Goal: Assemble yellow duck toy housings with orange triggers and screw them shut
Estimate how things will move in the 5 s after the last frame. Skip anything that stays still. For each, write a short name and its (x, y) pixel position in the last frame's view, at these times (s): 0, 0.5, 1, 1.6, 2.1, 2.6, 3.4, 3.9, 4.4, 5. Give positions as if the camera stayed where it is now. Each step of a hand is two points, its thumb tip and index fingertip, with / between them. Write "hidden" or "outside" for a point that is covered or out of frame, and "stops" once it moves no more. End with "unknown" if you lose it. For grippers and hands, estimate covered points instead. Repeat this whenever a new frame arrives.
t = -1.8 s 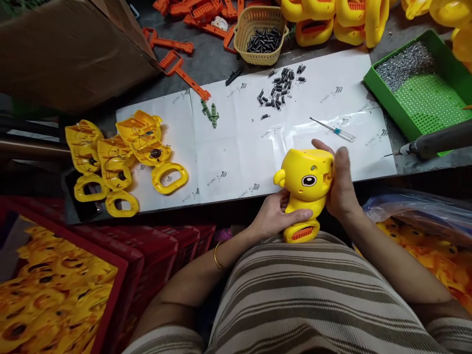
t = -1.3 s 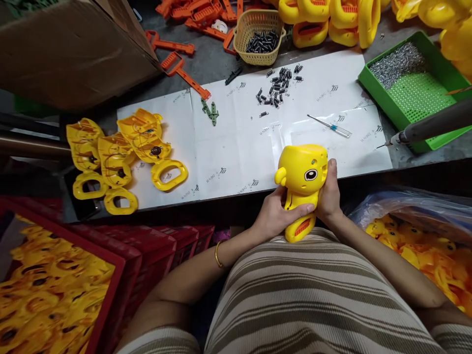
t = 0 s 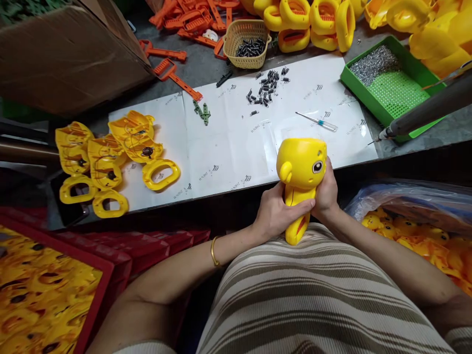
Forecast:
yellow duck toy with orange trigger: (300, 187) (279, 171) (261, 156) (252, 147) (263, 143) (295, 138) (301, 176) (295, 166) (292, 179) (314, 180)
left hand: (315, 199)/(301, 186) (291, 181)/(291, 171) (267, 152)/(269, 150) (255, 151)/(265, 150) (270, 167)/(285, 163) (295, 183)/(292, 185) (312, 191)/(300, 181) (311, 181)/(311, 171) (310, 191)/(306, 178) (330, 196)/(317, 182)
right hand: (326, 152)/(300, 156) (304, 168)/(282, 175) (278, 221)/(279, 196) (290, 216)/(291, 188) (296, 183)/(294, 174) (300, 169)/(296, 181) (325, 141)/(299, 147) (323, 125)/(284, 140) (314, 141)/(282, 147) (309, 140)/(304, 153)

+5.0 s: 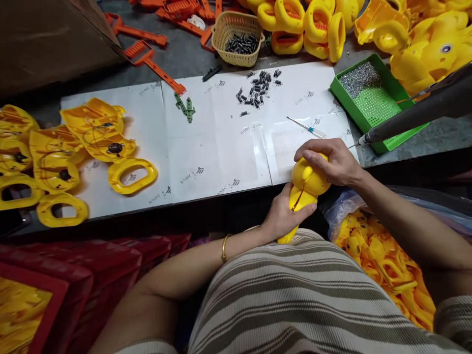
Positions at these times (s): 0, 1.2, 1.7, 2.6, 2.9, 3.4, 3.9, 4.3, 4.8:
yellow duck toy with orange trigger: (304, 190) (283, 181) (273, 182) (267, 178) (286, 168) (260, 174) (244, 178) (257, 179) (282, 168)
left hand: (318, 205)/(305, 189) (236, 162)/(270, 160) (232, 152)/(265, 152) (238, 148)/(257, 152) (270, 173)/(272, 158) (278, 198)/(268, 179) (231, 172)/(256, 165) (231, 186)/(242, 163) (289, 195)/(268, 147)
right hand: (301, 152)/(295, 163) (273, 196)/(271, 185) (279, 185)/(263, 172) (286, 159)/(259, 167) (293, 153)/(278, 162) (291, 149)/(275, 171) (266, 188)/(260, 176) (263, 195)/(264, 174) (306, 133)/(282, 123)

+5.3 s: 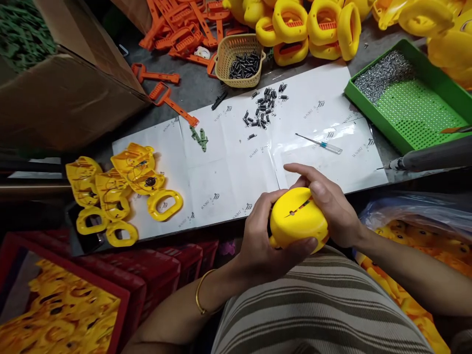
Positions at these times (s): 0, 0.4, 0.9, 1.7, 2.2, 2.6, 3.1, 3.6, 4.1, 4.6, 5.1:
yellow duck toy with orange trigger: (299, 221) (300, 213) (295, 210) (292, 205) (294, 207) (291, 208) (291, 210) (303, 215) (273, 232) (287, 249) (288, 267)
small screwdriver with clear and blue handle: (321, 144) (321, 144) (321, 144) (311, 166) (313, 168) (318, 165) (313, 149) (319, 150) stops
left hand: (314, 238)/(291, 194) (316, 235)/(291, 183) (279, 183)/(284, 172) (272, 172)/(278, 174) (279, 172)/(281, 175) (269, 170)/(278, 177) (273, 178)/(280, 174) (312, 215)/(297, 186) (260, 251)/(272, 192) (277, 269)/(283, 233) (279, 297)/(285, 251)
right hand: (309, 180)/(285, 168) (310, 169)/(283, 159) (288, 151)/(270, 158) (318, 164)/(310, 163) (290, 175)/(315, 189) (309, 168)/(303, 176) (308, 150)/(300, 141) (316, 170)/(293, 169) (271, 255)/(273, 207) (275, 276)/(278, 235) (285, 292)/(275, 248)

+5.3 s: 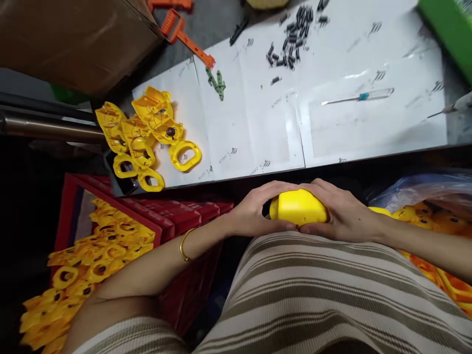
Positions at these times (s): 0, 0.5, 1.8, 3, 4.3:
yellow duck toy with orange trigger: (306, 208) (318, 176) (309, 191) (267, 180) (275, 169)
left hand: (293, 231)/(302, 184) (311, 210)/(307, 146) (317, 213)/(300, 173) (270, 206)/(266, 160) (261, 191)/(276, 141)
right hand: (302, 226)/(294, 191) (360, 181)/(321, 130) (336, 147)/(303, 165) (280, 197)/(267, 159) (283, 195)/(280, 149)

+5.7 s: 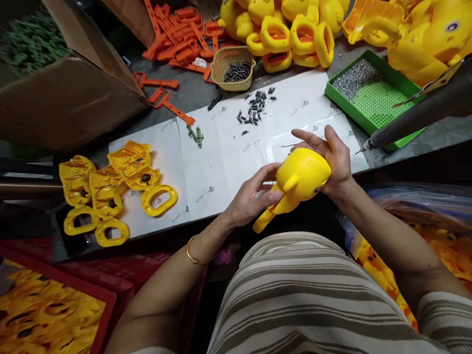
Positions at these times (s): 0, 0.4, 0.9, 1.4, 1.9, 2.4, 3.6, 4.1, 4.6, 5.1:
yellow duck toy with orange trigger: (296, 183) (293, 179) (291, 177) (283, 186) (279, 189) (277, 190) (277, 182) (248, 173) (237, 161) (268, 171)
left hand: (288, 202)/(288, 173) (298, 207)/(289, 180) (299, 198)/(287, 184) (288, 193)/(282, 182) (292, 200)/(284, 189) unknown
right hand: (335, 114)/(289, 136) (324, 112)/(287, 134) unknown

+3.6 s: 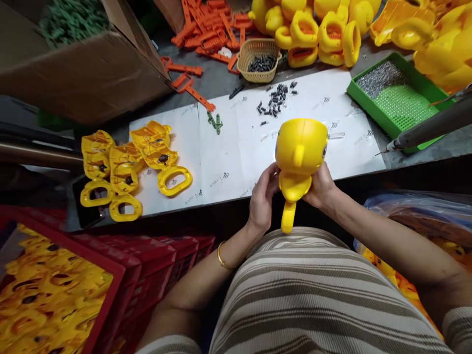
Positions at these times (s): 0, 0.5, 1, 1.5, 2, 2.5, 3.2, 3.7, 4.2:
yellow duck toy with orange trigger: (298, 167) (267, 158) (257, 145) (291, 155) (297, 160) (297, 166) (295, 154) (305, 150) (286, 124)
left hand: (266, 167)/(280, 169) (247, 153)/(282, 165) (246, 157)/(266, 170) (259, 176)/(267, 159) (293, 166)/(284, 137) (287, 142)/(272, 163) (294, 112)/(278, 137) (277, 113)/(281, 148) (282, 142)/(282, 152)

